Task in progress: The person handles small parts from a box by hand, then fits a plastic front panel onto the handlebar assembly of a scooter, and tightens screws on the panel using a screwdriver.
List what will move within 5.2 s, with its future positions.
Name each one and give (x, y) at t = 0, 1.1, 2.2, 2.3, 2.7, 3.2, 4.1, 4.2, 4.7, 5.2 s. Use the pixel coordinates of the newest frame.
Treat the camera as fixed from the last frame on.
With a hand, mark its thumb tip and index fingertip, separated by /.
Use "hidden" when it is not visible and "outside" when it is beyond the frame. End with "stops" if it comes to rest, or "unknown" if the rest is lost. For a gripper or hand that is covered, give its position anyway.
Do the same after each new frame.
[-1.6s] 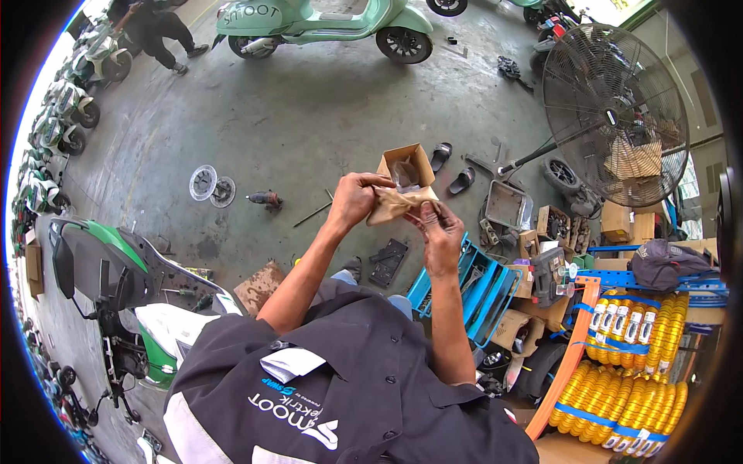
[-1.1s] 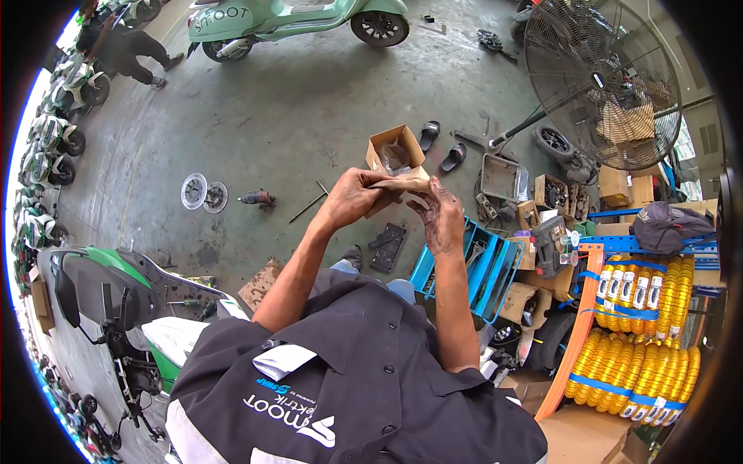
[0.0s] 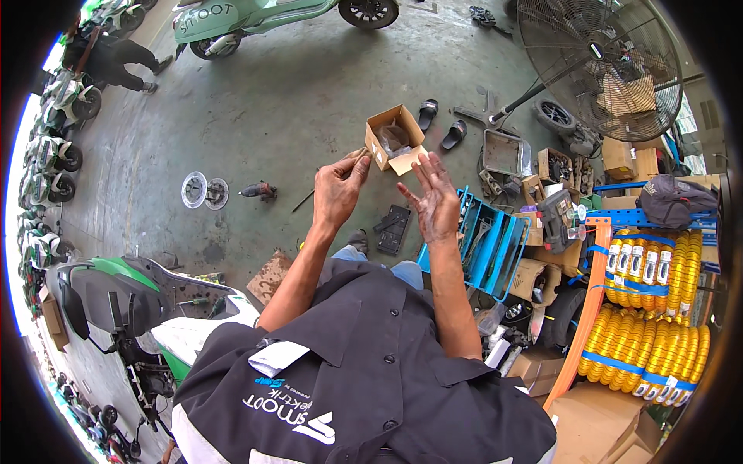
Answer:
crumpled brown paper: (355, 157) (412, 177) (392, 161) (398, 169) (423, 207) (416, 165) (391, 214) (393, 208) (407, 178) (383, 216)
left hand: (367, 162)/(364, 163) (414, 194)/(414, 191) (395, 151)/(409, 155) (402, 169)/(423, 164) (418, 195)/(432, 195) (424, 182)/(424, 169) (404, 208)/(398, 216) (406, 217)/(389, 229) (396, 190)/(406, 175) (383, 214)/(384, 209)
right hand: (436, 174)/(432, 154) (464, 163)/(443, 134) (470, 173)/(439, 139) (468, 171)/(438, 135) (484, 149)/(468, 121) (416, 172)/(439, 151) (388, 208)/(409, 154) (380, 221)/(396, 166) (403, 181)/(391, 170) (410, 186)/(368, 208)

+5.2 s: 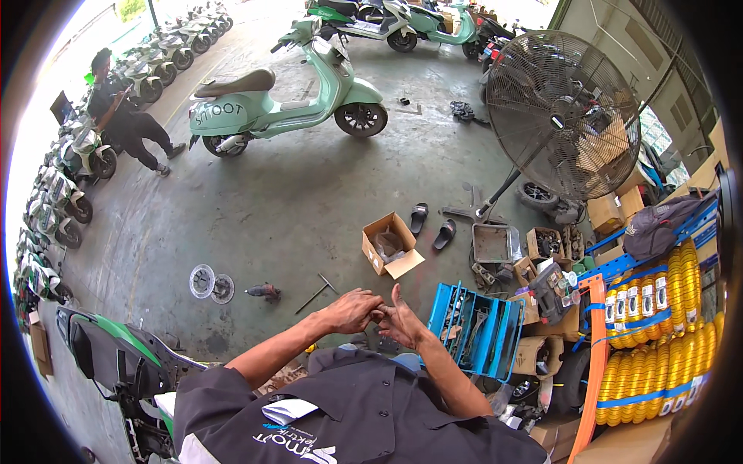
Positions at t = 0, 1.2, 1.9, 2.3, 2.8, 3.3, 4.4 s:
crumpled brown paper: (378, 313) (374, 304) (378, 305) (403, 298) (393, 304) (363, 294) (380, 322)
left hand: (378, 311)/(379, 308) (386, 322)/(392, 316) (363, 313)/(378, 304) (372, 319)/(383, 303) (374, 296)/(379, 297) (365, 291)/(369, 301) (385, 323)/(384, 330)
right hand: (400, 287)/(366, 308) (386, 311)/(374, 315) (387, 300)/(375, 308) (414, 281)/(402, 284) (397, 290)/(387, 281) (409, 281)/(401, 264) (384, 313)/(386, 272)

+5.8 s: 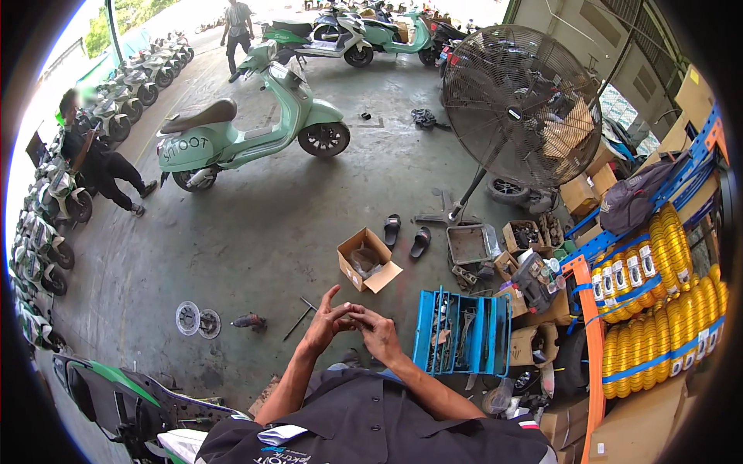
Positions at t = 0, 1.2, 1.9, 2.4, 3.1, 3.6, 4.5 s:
crumpled brown paper: (351, 318) (353, 300) (380, 278) (324, 281) (354, 305) (326, 303) (268, 367)
left hand: (348, 306)/(339, 289) (307, 273)/(336, 256) (309, 286)/(341, 269) (326, 284)/(326, 276) (332, 300)/(339, 303) (337, 307)/(339, 298) (268, 374)/(263, 360)
right hand: (357, 322)/(354, 311) (353, 298)/(346, 288) (386, 285)/(384, 271) (374, 289)/(351, 282) (364, 293)/(359, 299) (348, 294)/(345, 299) (267, 358)/(268, 361)

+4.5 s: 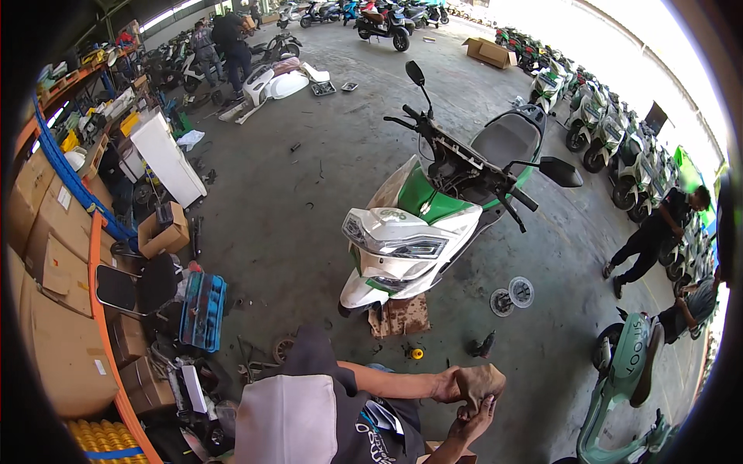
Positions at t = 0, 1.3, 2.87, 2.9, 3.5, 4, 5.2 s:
crumpled brown paper: (481, 383) (495, 382) (515, 388) (523, 386) (495, 388) (501, 361) (469, 388)
left hand: (472, 372)/(484, 377) (489, 380)/(495, 381) (506, 388)/(517, 391) (506, 390)/(516, 393) (487, 400)/(489, 401) (497, 363)/(492, 365) (484, 384)/(480, 390)
right hand: (494, 396)/(489, 392) (506, 393)/(499, 391) (546, 384)/(558, 379) (542, 383)/(554, 378) (473, 395)/(474, 388) (477, 390)/(492, 378) (484, 430)/(495, 405)

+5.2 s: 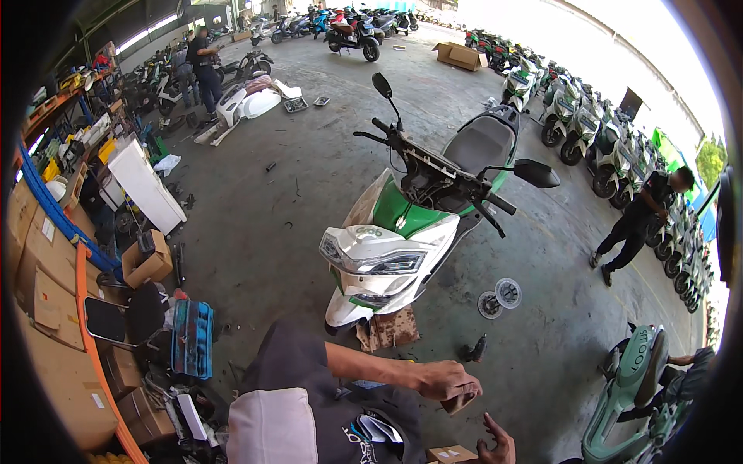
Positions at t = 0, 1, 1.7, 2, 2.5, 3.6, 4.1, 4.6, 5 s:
crumpled brown paper: (460, 400) (472, 403) (468, 409) (460, 411) (460, 430) (492, 420) (468, 406) (487, 421) (465, 434)
left hand: (474, 395)/(472, 400) (476, 415)/(497, 396) (469, 416)/(463, 411) (457, 414)/(468, 411) (453, 437)/(449, 424) (478, 426)/(477, 423) (453, 413)/(453, 407) (475, 430)/(472, 428) (458, 437)/(462, 428)
right hand: (481, 438)/(489, 413) (467, 418)/(462, 405) (454, 422)/(455, 412) (449, 426)/(455, 415) (468, 439)/(460, 425) (454, 440)/(449, 421) (501, 453)/(500, 434) (452, 450)/(446, 438) (447, 460)/(448, 452)

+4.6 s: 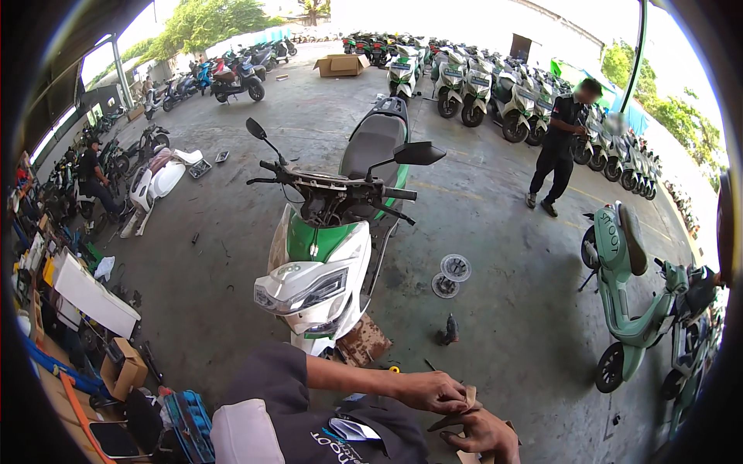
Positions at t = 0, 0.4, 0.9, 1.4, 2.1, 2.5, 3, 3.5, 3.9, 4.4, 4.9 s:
crumpled brown paper: (468, 399) (452, 419) (425, 373) (508, 397) (492, 435) (522, 380) (514, 390) (514, 400) (505, 404) (506, 404) (536, 444)
left hand: (458, 413)/(458, 411) (444, 425)/(445, 415) (446, 362)/(435, 376) (521, 379)/(542, 384) (496, 436)/(505, 434) (525, 387)/(531, 386) (516, 385)/(526, 385) (516, 395)/(530, 395) (508, 411)/(522, 403) (501, 403)/(510, 400) (508, 377)/(517, 376)
right hand: (446, 439)/(434, 430) (447, 448)/(445, 440) (520, 446)/(525, 427) (522, 412)/(534, 391) (563, 426)/(573, 417) (557, 437)/(581, 408) (535, 415)/(544, 414) (523, 398)/(535, 395) (526, 415)/(520, 401) (504, 407)/(523, 409) (532, 447)/(539, 443)

